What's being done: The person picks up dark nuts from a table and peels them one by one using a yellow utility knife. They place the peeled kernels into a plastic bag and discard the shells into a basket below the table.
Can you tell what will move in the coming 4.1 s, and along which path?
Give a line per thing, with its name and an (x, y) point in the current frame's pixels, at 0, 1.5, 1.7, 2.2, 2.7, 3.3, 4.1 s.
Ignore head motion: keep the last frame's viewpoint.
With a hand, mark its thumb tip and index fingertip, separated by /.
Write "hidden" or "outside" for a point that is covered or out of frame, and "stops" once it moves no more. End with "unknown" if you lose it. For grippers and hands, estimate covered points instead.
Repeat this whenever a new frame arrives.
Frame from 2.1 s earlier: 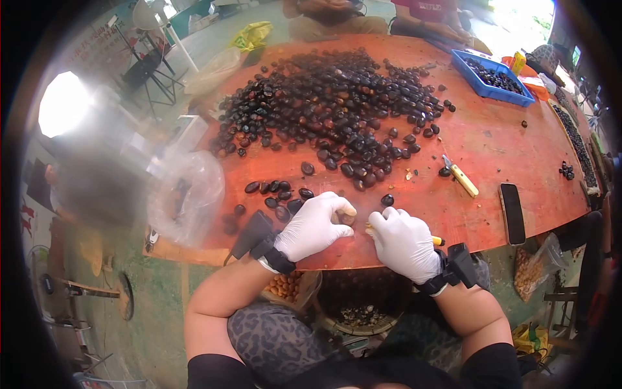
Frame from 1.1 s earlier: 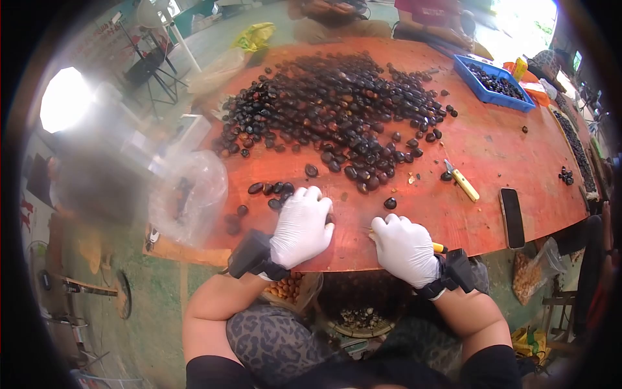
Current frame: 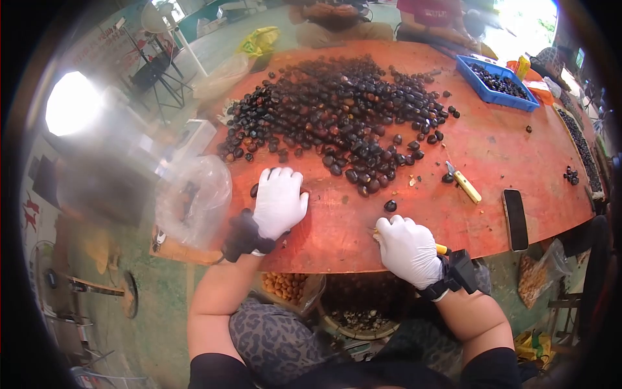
yellow utility knife: (439, 249) (420, 244) (421, 243) (418, 251) (393, 207) (433, 242) (428, 243)
dark nut: (391, 206) (391, 206) (391, 206) (391, 206) (368, 218) (342, 232) (342, 232)
left hand: (304, 195)/(299, 182) (340, 237)/(345, 224) (342, 238)/(344, 224) (347, 242)/(335, 226) (324, 221)/(322, 202) (344, 240)/(346, 227) (347, 241)/(339, 227)
right hand: (379, 236)/(388, 235) (358, 237)/(363, 231) (359, 236)/(367, 234) (361, 241)/(363, 236) (389, 215)/(395, 201) (366, 234)/(376, 227) (364, 237)/(371, 232)

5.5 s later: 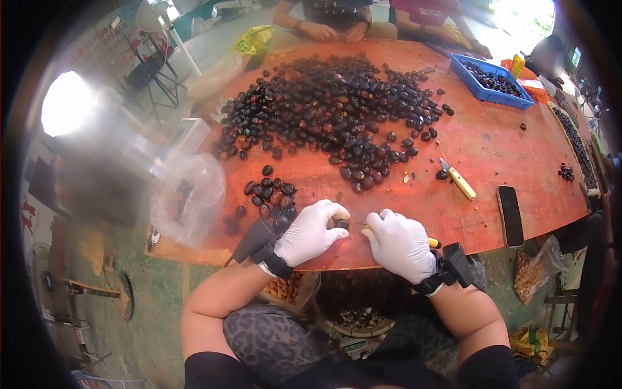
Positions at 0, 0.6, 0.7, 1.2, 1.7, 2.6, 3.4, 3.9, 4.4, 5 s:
yellow utility knife: (431, 242) (425, 238) (420, 240) (436, 242) (439, 244) (426, 239) (438, 242) (432, 238) (434, 238) (445, 243)
dark nut: (346, 173) (346, 173) (346, 173) (346, 173) (343, 194) (342, 223) hidden hidden hidden hidden
left hand: (344, 233)/(344, 219) (347, 235)/(339, 222) (347, 235)/(339, 223) (331, 200)/(327, 186) (348, 203)/(346, 190) (348, 233)/(339, 218) (365, 199)/(352, 182) (350, 230)/(351, 218) (351, 231)/(347, 220) (327, 215)/(322, 203)
right hand: (367, 232)/(376, 229) (360, 231)/(367, 228) (356, 233)/(364, 230) (374, 229)/(383, 226) (376, 227)/(385, 224) (362, 230)/(370, 226) (377, 225)/(385, 222) (367, 230)/(375, 226) (372, 231)/(378, 228) (381, 225)/(391, 224)

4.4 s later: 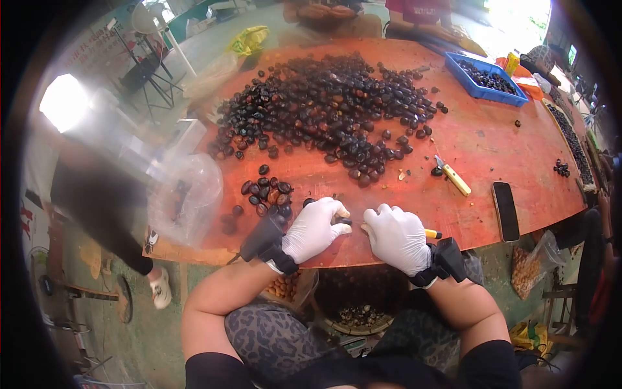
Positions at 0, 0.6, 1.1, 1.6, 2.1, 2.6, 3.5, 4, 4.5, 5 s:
yellow utility knife: (431, 233) (441, 239) (459, 228) (451, 218) (436, 223) (433, 230) (451, 230) (431, 222) (435, 230) (444, 230)
dark nut: hidden hidden (368, 186) (355, 212) (357, 214) (357, 215) hidden hidden hidden hidden
dark nut: hidden hidden hidden (354, 181) (354, 181) (354, 181) (364, 202) (355, 213) (356, 216) hidden
left hand: (347, 228)/(343, 217) (324, 213)/(319, 201) (374, 192)/(373, 179) (360, 221)/(361, 205) (358, 225)/(356, 210) (363, 225)/(351, 211) (365, 210)/(367, 196) (361, 225)/(357, 210) (363, 226)/(352, 210) (361, 158)/(347, 127)
right hand: (368, 228)/(375, 224) (377, 222)/(388, 220) (401, 208)/(410, 205) (387, 215)/(396, 210) (374, 220)/(382, 217) (373, 222)/(380, 218) (393, 208)/(402, 207) (369, 219)/(377, 214) (376, 223)/(382, 219) (384, 213)/(393, 210)

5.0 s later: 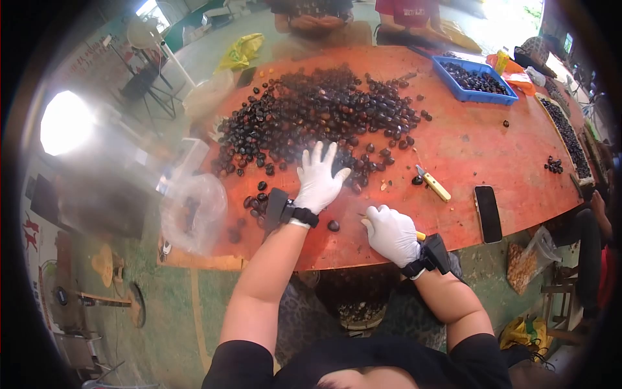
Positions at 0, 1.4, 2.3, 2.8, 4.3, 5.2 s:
dark nut: hidden (336, 202) (337, 228) (338, 229) hidden hidden
left hand: (346, 173)/(333, 146) (338, 206)/(341, 198) (339, 235)/(336, 225) (340, 234)/(334, 225) (341, 236)/(337, 225) (334, 192)/(327, 180)
right hand: (365, 222)/(373, 219) (371, 220)/(380, 217) (360, 231)/(365, 227) (354, 236)/(361, 231) (360, 234)/(364, 229) (361, 231)/(369, 227)

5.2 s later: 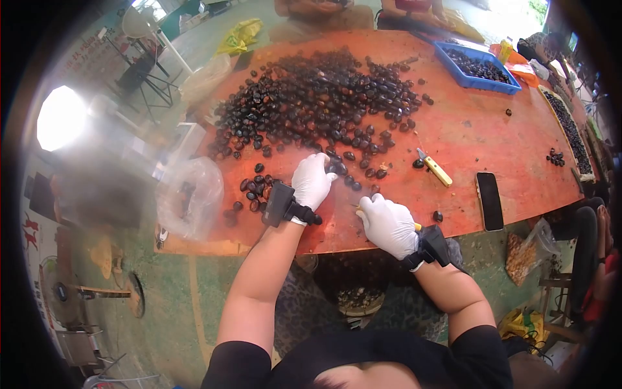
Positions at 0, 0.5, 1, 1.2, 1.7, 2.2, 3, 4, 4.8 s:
dark nut: (329, 168) (340, 212) (341, 213) (333, 212) hidden hidden hidden hidden hidden
dark nut: hidden hidden hidden hidden (357, 185) (357, 185) (357, 185) (344, 205) (343, 207)
left hand: (333, 174)/(325, 161) (341, 219)/(342, 208) (343, 218)/(338, 210) (336, 219)/(330, 207) (335, 189)/(336, 178) (344, 221)/(343, 208) (343, 222)/(333, 214) (346, 212)/(346, 198) (346, 214)/(337, 205)

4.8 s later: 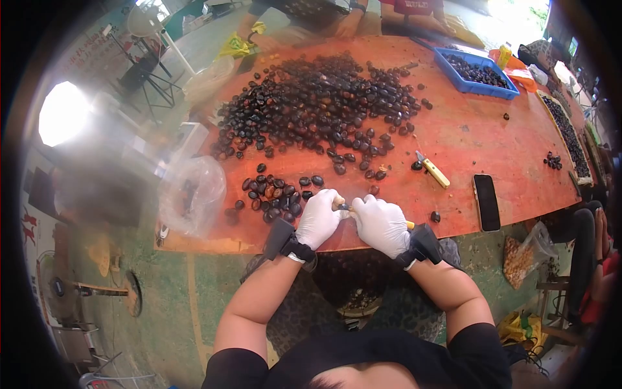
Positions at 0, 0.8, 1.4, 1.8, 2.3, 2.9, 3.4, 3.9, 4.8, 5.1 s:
yellow utility knife: (410, 225) (422, 228) (422, 227) (410, 221) (408, 226) (434, 220) (418, 223) (408, 219) (427, 202) (401, 194)
dark nut: (374, 191) (374, 191) (374, 191) (374, 191) (374, 191) (375, 195) (341, 201) (341, 202) hidden hidden
left hand: (346, 214)/(338, 205) (311, 190)/(305, 178) (343, 207)/(346, 189) (342, 217)/(345, 202) (344, 216)/(340, 203) (372, 205)/(372, 183) (341, 209)/(342, 196) (343, 209)/(340, 197) (327, 201)/(323, 194) (344, 209)/(336, 186)
right hand: (356, 215)/(362, 211) (369, 211)/(376, 208) (366, 212)/(374, 207) (354, 215)/(359, 211) (354, 217)/(360, 214) (384, 199)/(392, 196) (362, 210)/(369, 207) (354, 211)/(359, 206) (422, 217)/(433, 204) (395, 209)/(400, 197)

